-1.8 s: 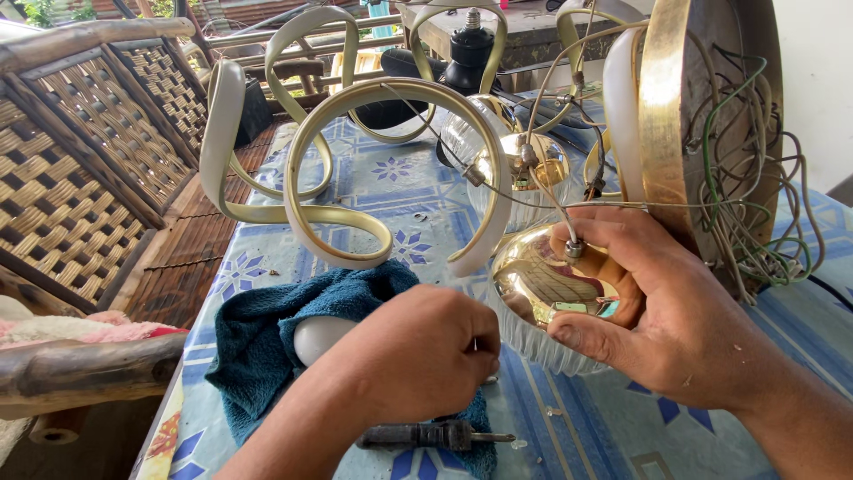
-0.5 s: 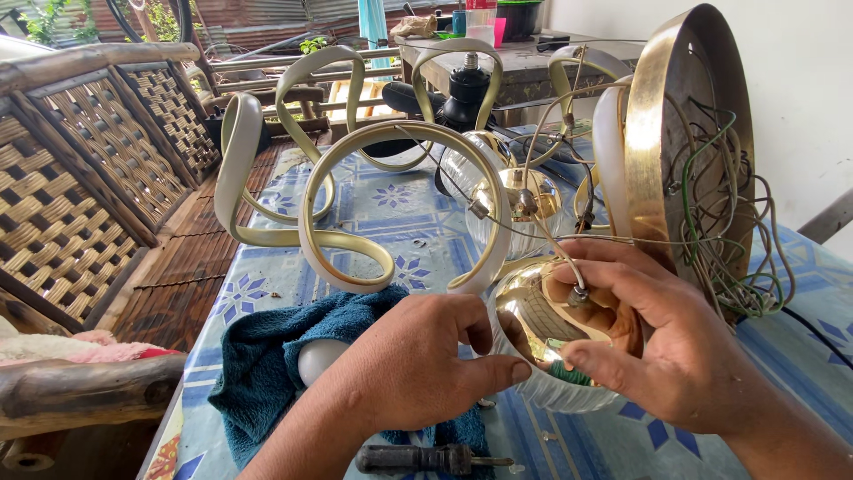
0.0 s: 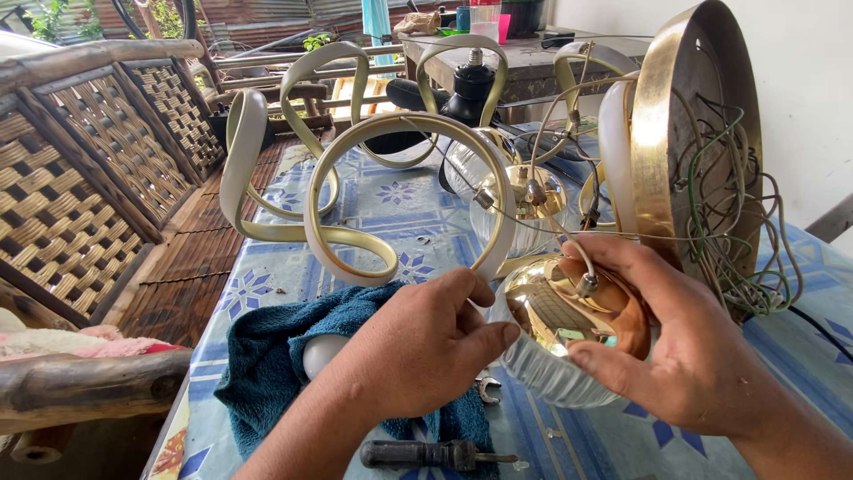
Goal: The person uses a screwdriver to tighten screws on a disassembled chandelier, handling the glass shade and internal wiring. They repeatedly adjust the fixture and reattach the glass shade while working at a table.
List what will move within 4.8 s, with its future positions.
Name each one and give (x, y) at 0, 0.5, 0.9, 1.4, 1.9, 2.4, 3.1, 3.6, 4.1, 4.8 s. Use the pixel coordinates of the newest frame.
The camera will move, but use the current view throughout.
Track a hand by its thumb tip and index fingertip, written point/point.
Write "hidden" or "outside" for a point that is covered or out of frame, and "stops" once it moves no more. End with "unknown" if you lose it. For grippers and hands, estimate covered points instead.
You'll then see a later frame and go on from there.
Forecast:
black-handled screwdriver: (433, 455) (433, 455) (433, 455) (433, 455) (433, 455) (452, 462) (485, 243) (464, 257) (463, 243) (476, 196)
ribbed glass shade with gold dome: (566, 329) (573, 352) (574, 364) (571, 368) (567, 365) (572, 362) (570, 355) (556, 338) (531, 308) (555, 330)
left hand: (510, 337)/(482, 311) (498, 301)/(484, 314) (500, 281)/(503, 263) (463, 390)/(443, 378) (465, 373)/(449, 362) outside/(438, 432) (502, 264)/(501, 233) (471, 274)/(479, 234) (464, 265)/(453, 240) (470, 208)/(473, 183)
right hand: (579, 348)/(576, 245) (611, 282)/(600, 227) (564, 238)/(539, 228) (569, 239)/(543, 233) (564, 253)/(543, 249) (570, 249)/(549, 241) (565, 241)/(544, 223) (557, 238)/(536, 230) (564, 239)/(542, 223) (582, 221)/(550, 214)

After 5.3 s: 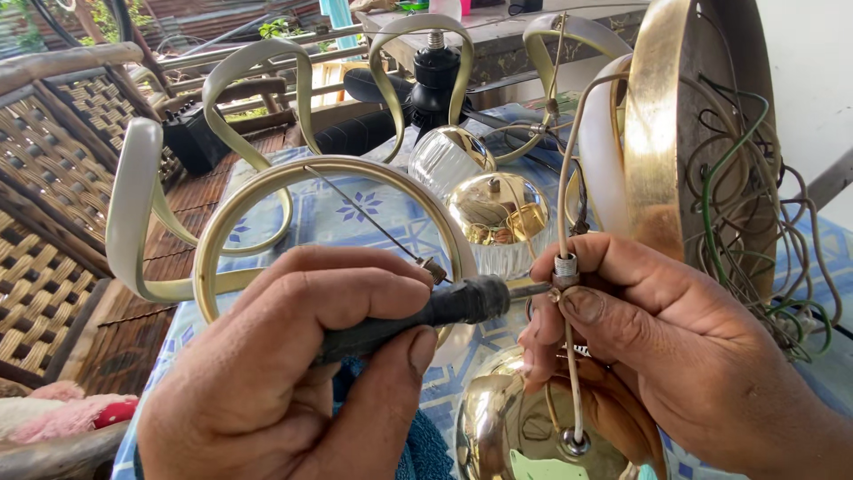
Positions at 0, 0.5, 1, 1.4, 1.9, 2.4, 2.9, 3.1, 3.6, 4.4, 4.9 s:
black-handled screwdriver: (443, 307) (438, 314) (428, 314) (445, 328) (446, 323) (435, 337) (441, 331) (456, 340) (454, 316) (469, 352) (467, 340)
ribbed glass shade with gold dome: (557, 429) (550, 433) (547, 418) (531, 404) (560, 409) (606, 416) (581, 406) (576, 405) (585, 404) (581, 389) (586, 390)
left hand: (414, 338)/(407, 300) (415, 340)/(408, 304) (389, 339)/(376, 300) (418, 338)/(394, 311) (427, 341)/(412, 316) (433, 352)/(411, 326) (417, 349)/(388, 322) (433, 359)/(398, 333) (438, 348)/(407, 303) (464, 364)/(433, 323) (462, 362)/(429, 322)
right hand: (590, 289)/(534, 284) (594, 287)/(541, 272) (582, 286)/(535, 279) (589, 292)/(535, 284) (622, 273)/(568, 240) (668, 252)/(622, 214) (631, 280)/(579, 247) (631, 279)/(578, 253) (615, 282)/(565, 260) (618, 297)/(577, 275) (628, 289)/(582, 268)

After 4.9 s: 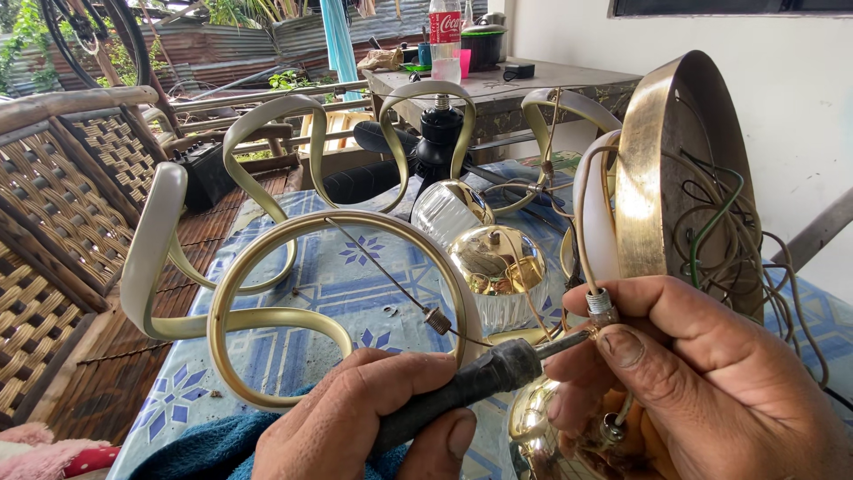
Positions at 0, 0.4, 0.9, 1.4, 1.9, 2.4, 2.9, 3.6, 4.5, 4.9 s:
black-handled screwdriver: (473, 381) (496, 389) (473, 379) (476, 379) (486, 380) (491, 374) (491, 378) (492, 384) (491, 385) (493, 398)
ribbed glass shade with gold dome: (584, 437) (582, 439) (579, 434) (579, 435) (587, 449) (584, 452) stops
left hand: (466, 403)/(435, 361) (498, 427)/(465, 382) (477, 407)/(427, 362) (466, 401)/(429, 363) (471, 408)/(439, 373) (457, 387)/(450, 385) (473, 408)/(453, 395) (488, 420)/(460, 394) (493, 413)/(472, 385) (503, 433)/(464, 410)
right hand: (625, 338)/(581, 314) (622, 340)/(585, 315) (627, 334)/(589, 311) (627, 332)/(584, 306) (631, 333)/(589, 299) (632, 325)/(599, 295) (637, 324)/(612, 274) (634, 325)/(629, 264) (631, 333)/(626, 279) (627, 333)/(628, 268)

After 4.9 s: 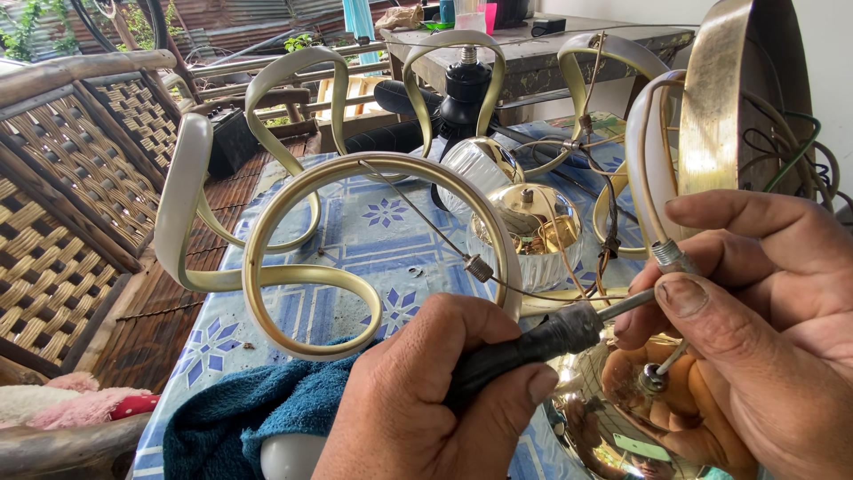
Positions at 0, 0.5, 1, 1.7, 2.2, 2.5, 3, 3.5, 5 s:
black-handled screwdriver: (536, 345) (539, 361) (546, 356) (545, 355) (547, 340) (547, 357) (556, 367) (539, 386) (594, 327)
ribbed glass shade with gold dome: (632, 411) (632, 411) (634, 412) (633, 411) (630, 409) (629, 410) (632, 413) (633, 406) (673, 422)
left hand: (547, 380)/(504, 357) (543, 387)/(508, 360) (549, 379)/(506, 340) (541, 390)/(513, 354) (522, 341)/(514, 331) (547, 377)/(532, 368) (535, 357)/(536, 380) (530, 406)/(535, 363) (622, 327)/(604, 313)
right hand: (682, 282)/(684, 213) (684, 280)/(683, 224) (688, 279)/(686, 232) (688, 280)/(690, 231) (687, 277)/(687, 229) (677, 283)/(671, 238) (677, 288)/(663, 242) (664, 294)/(652, 234) (653, 293)/(617, 269)

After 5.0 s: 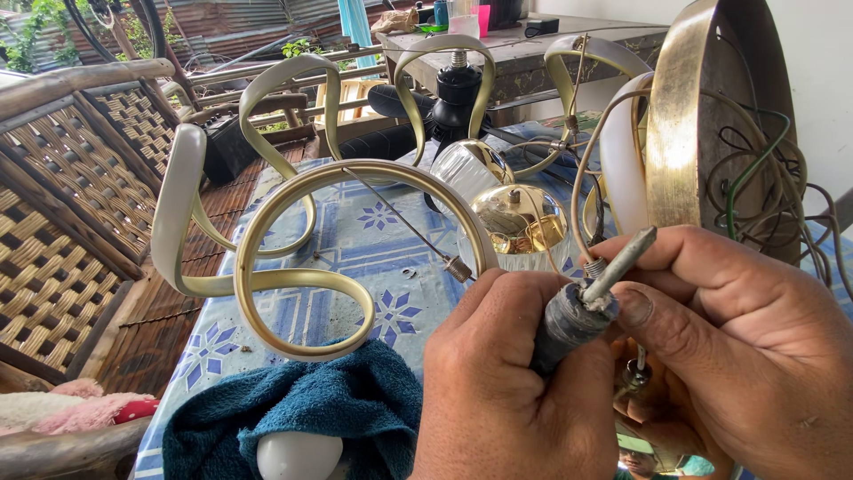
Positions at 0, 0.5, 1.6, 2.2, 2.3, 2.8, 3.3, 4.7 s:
black-handled screwdriver: (568, 324) (566, 318) (539, 299) (543, 297) (543, 297) (537, 291) (529, 467) (489, 458)
ribbed glass shade with gold dome: (649, 413) (646, 414) (642, 416) (643, 417) (642, 417) (642, 417) (617, 403) (627, 416)
left hand: (593, 324)/(576, 310) (586, 320)/(574, 301) (600, 297)/(612, 311) (610, 300)/(611, 304) (602, 295)/(614, 306) (599, 293)/(608, 329) (503, 479)/(500, 463) outside
right hand: (629, 291)/(596, 269) (629, 294)/(605, 275) (643, 291)/(605, 266) (642, 286)/(612, 258) (643, 286)/(610, 260) (639, 292)/(602, 266) (644, 298)/(610, 265) (634, 309)/(610, 279)

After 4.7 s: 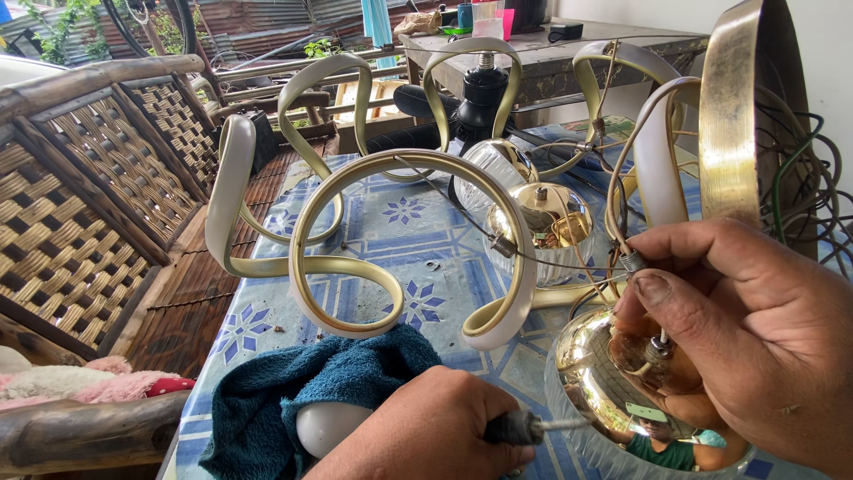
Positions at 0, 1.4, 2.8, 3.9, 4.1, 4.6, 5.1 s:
black-handled screwdriver: (509, 428) (510, 364) (548, 204) (414, 128) (491, 162) (474, 101) (376, 82)
ribbed glass shade with gold dome: (642, 395) (624, 388) (604, 371) stops
gold looped chandelier with round base and wires: (513, 191) (513, 191) (545, 183) (522, 183) (520, 183) (516, 190) (508, 181)
left hand: (520, 461)/(497, 450) (555, 382)/(550, 381) (532, 220)/(519, 202) (423, 148)/(417, 146) (469, 180)/(453, 164) (454, 127)/(443, 134) (387, 112)/(375, 115)
right hand: (653, 290)/(630, 262) (702, 275)/(666, 208) (791, 207)/(840, 193) (834, 197)/outside (784, 173)/outside (564, 138)/(570, 92) (445, 104)/(495, 73)

